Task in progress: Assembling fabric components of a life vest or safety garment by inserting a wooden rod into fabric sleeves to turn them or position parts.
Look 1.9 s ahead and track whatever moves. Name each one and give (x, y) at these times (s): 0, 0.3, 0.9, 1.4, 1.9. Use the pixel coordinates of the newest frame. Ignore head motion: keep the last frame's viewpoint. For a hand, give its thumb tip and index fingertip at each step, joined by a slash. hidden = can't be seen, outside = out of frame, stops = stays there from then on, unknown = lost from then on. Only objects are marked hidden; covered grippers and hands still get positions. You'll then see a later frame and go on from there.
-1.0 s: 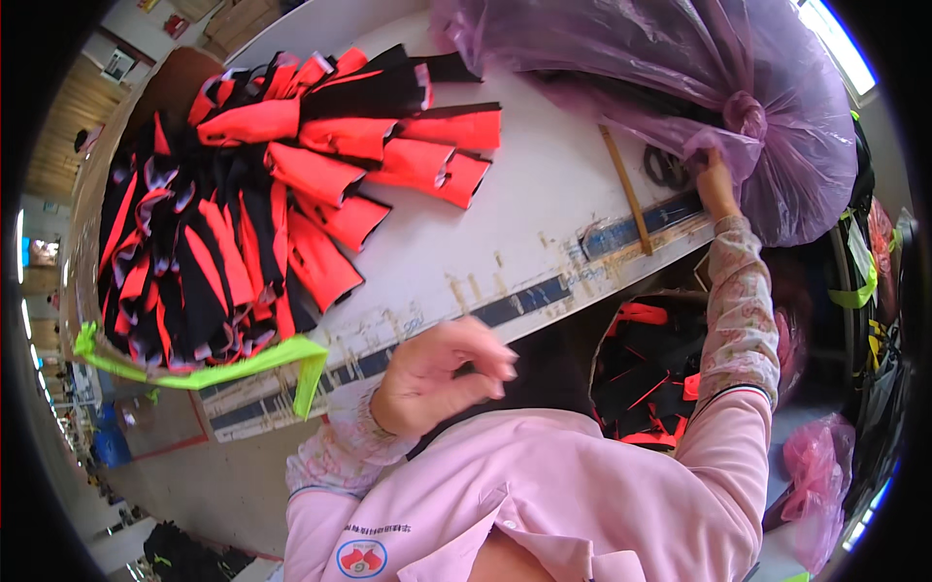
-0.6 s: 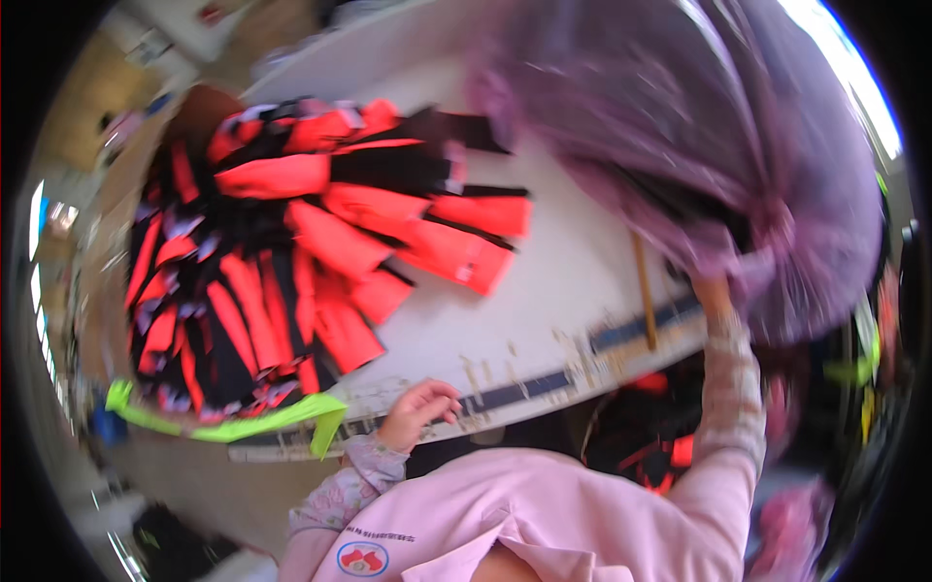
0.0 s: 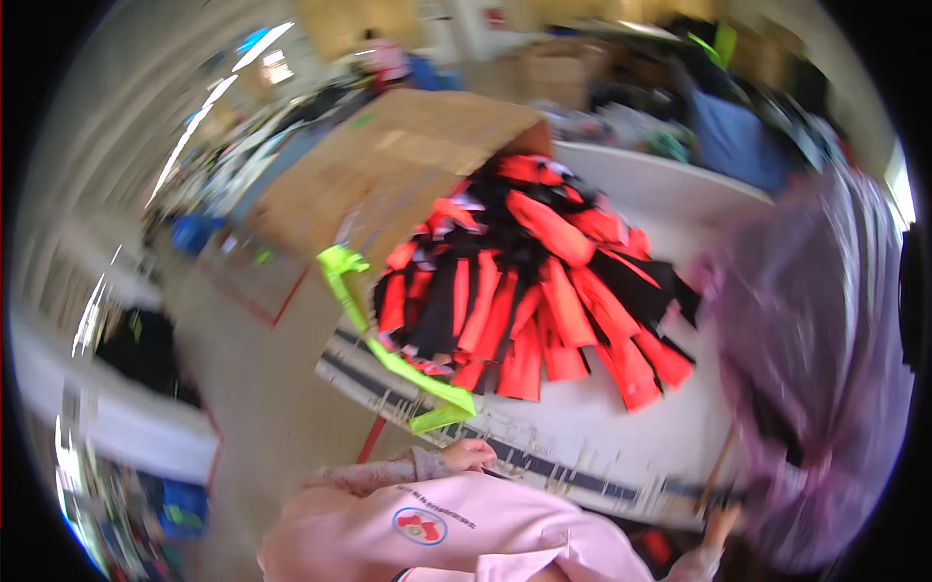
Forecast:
dark-handled scissors: (719, 501) (656, 532) (424, 486) (379, 454) (338, 474)
left hand: (492, 457)/(494, 459) (447, 425)/(453, 431) (450, 462)/(452, 473) (396, 444)/(394, 447) (358, 459)/(361, 463)
right hand: (715, 504)/(730, 501) (642, 534)/(667, 535) (436, 530)/(452, 531) outside outside

